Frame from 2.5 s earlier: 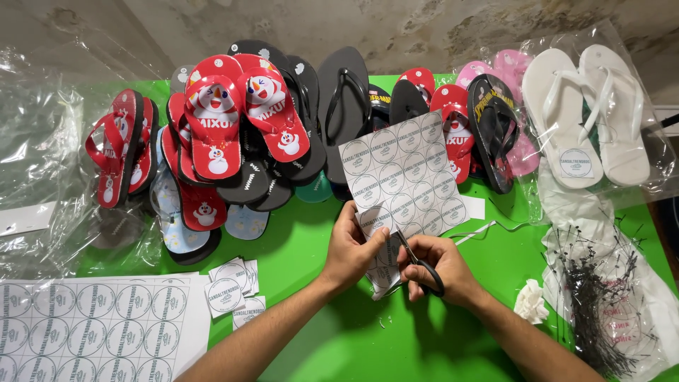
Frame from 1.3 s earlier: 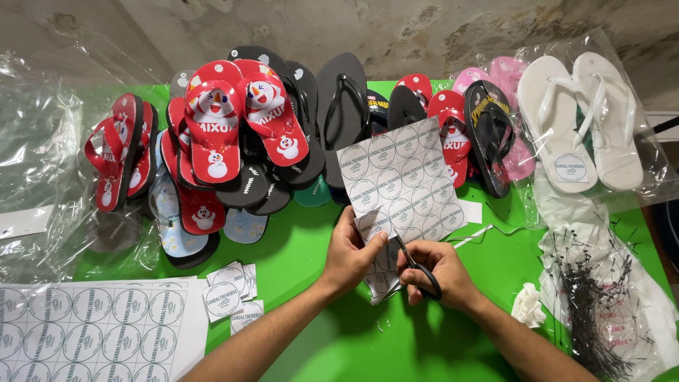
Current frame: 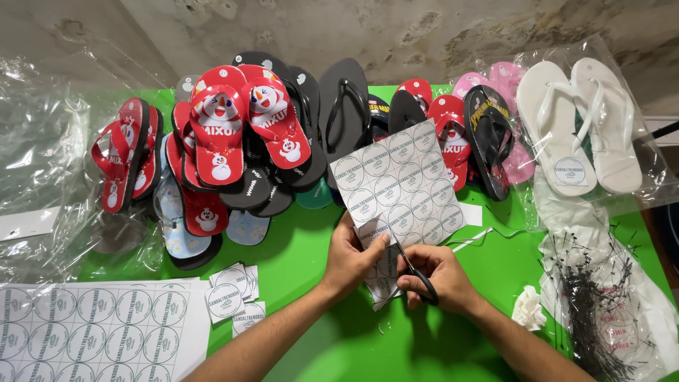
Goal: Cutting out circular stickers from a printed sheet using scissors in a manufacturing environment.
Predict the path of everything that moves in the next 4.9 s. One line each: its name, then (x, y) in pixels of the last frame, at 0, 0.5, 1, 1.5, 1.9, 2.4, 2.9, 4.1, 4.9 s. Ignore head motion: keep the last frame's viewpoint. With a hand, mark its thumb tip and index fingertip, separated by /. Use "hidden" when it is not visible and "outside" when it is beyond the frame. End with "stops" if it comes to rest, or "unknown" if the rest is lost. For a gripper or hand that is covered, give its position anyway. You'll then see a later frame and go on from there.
left hand: (386, 234)/(377, 210) (389, 235)/(380, 208) (389, 235)/(379, 212) (386, 235)/(378, 212) (386, 234)/(383, 218) (387, 236)/(385, 227) (389, 232)/(384, 233) (394, 235)/(387, 235) (393, 235)/(385, 229)
right hand: (398, 286)/(400, 272) (399, 285)/(401, 273) (399, 285)/(401, 273) (393, 287)/(396, 271) (392, 285)/(407, 256) (392, 289)/(401, 250) stops

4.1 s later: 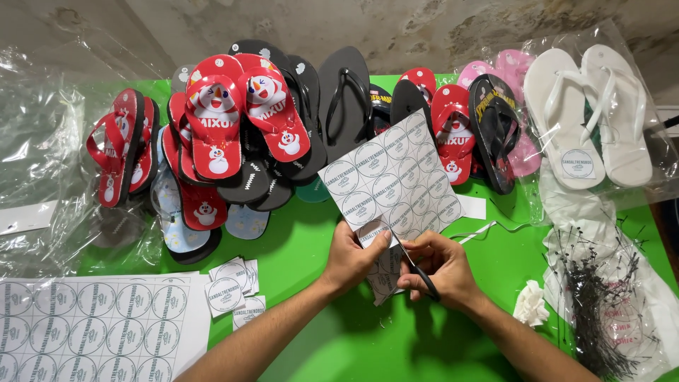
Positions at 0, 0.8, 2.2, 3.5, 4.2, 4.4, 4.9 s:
left hand: (396, 231)/(388, 230) (394, 230)/(387, 224) (380, 223)/(378, 240) (382, 226)/(386, 229) stops

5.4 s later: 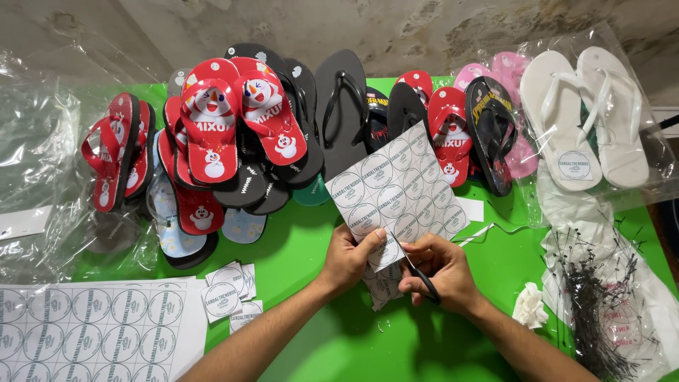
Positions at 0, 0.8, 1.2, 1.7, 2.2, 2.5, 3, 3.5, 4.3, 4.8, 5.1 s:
printed sticker sheet: (398, 189) (399, 191) (400, 192) (402, 193) (403, 194) (405, 194) (404, 193) (404, 193) (405, 195) (409, 197) (412, 203)
square sticker with round logo: (385, 251) (386, 252) (387, 254) (388, 255) (389, 255) (389, 256) (390, 256) (390, 257) (389, 256) (393, 289) (393, 289)
left hand: (382, 232)/(386, 235) (384, 233)/(389, 232) (385, 235)/(389, 235) (386, 236)/(389, 241) (386, 235)/(390, 238) (387, 237)/(390, 240) (387, 236)/(386, 244) (387, 236)/(390, 242) (391, 238)/(385, 241) (399, 241)/(384, 224) (399, 242)/(389, 236)
right hand: (403, 288)/(406, 253) (402, 289)/(405, 253) (403, 289)/(407, 254) (403, 289)/(407, 254) (403, 288)/(407, 255) (403, 288)/(407, 255) (404, 289)/(406, 254) (404, 288)/(406, 254) (396, 287)/(403, 247) (401, 274)/(414, 240) (400, 275)/(413, 240)

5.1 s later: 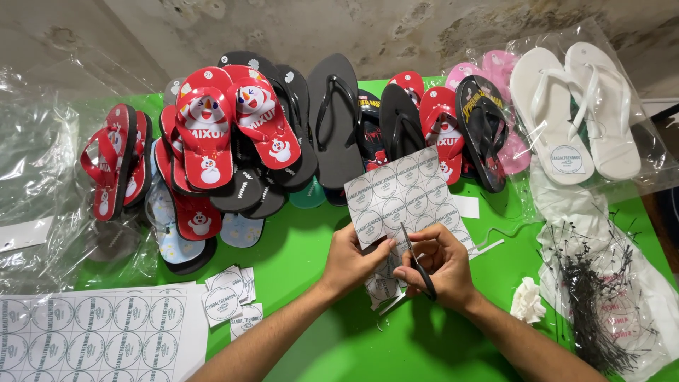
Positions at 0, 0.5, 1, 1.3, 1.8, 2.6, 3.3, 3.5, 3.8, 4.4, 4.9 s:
printed sticker sheet: (405, 202) (370, 179) (385, 184) (382, 195) (386, 197) (365, 183) (356, 203) (355, 208) (358, 208) (363, 208) (373, 208)
black-handled scissors: (416, 262) (422, 251) (422, 249) (421, 252) (416, 268) (426, 244) (432, 242) (433, 243) (441, 239) (452, 230) (461, 228)
left hand: (393, 240)/(384, 235) (383, 236)/(363, 206) (390, 240)/(389, 225) (410, 266)/(402, 231) (394, 246)/(396, 246) (390, 241)/(388, 230) (403, 242)/(394, 245) (382, 235)/(381, 265) (380, 234)/(376, 263) (363, 214)/(378, 225) (379, 242)/(401, 241)
right hand: (396, 273)/(408, 238) (401, 253)/(419, 225) (401, 249)/(420, 221) (401, 253)/(419, 223) (393, 276)/(408, 237) (405, 242)/(426, 218) (410, 241)/(431, 215) (411, 244)/(431, 215) (421, 236)/(443, 210) (432, 229)/(457, 205) (442, 225)/(467, 202)

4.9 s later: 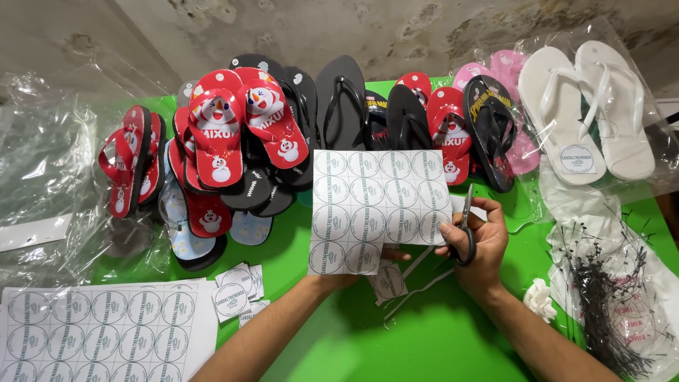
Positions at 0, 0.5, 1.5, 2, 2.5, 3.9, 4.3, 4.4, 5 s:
printed sticker sheet: (378, 207) (378, 201) (374, 187) (357, 186) (371, 193) stops
black-handled scissors: (465, 227) (459, 224) (458, 240) (426, 260) stops
left hand: (383, 239)/(405, 239) (305, 201)/(377, 183) (342, 237)/(373, 207) (342, 235)/(375, 225) (351, 236)/(386, 231) (357, 237)/(385, 231) stops
right hand: (446, 224)/(472, 201) (440, 221)/(466, 201) (436, 239)/(459, 207) (404, 268)/(415, 235) (398, 270)/(401, 251) (402, 265)/(403, 246) (404, 264)/(410, 229) stops

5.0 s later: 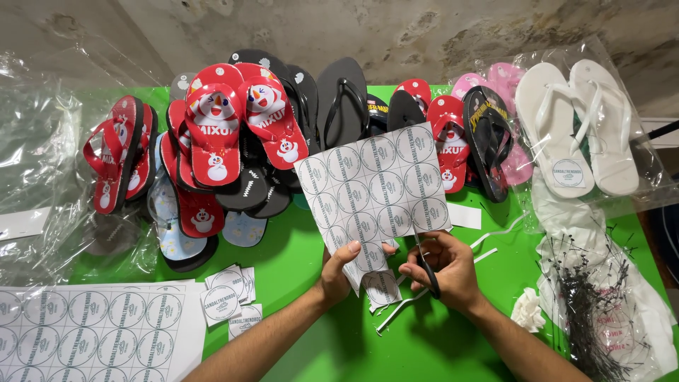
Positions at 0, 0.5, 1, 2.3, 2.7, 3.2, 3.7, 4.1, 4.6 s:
left hand: (357, 241)/(382, 236) (357, 242)/(382, 234) (364, 248)/(379, 236) (369, 252)/(382, 231) (368, 250)/(384, 232) (371, 254)/(385, 233) (381, 258)/(384, 231) stops
right hand: (402, 270)/(410, 235) (401, 270)/(412, 235) (400, 270)/(410, 241) (402, 266)/(414, 254) (401, 265)/(413, 248) (402, 266)/(413, 254) stops

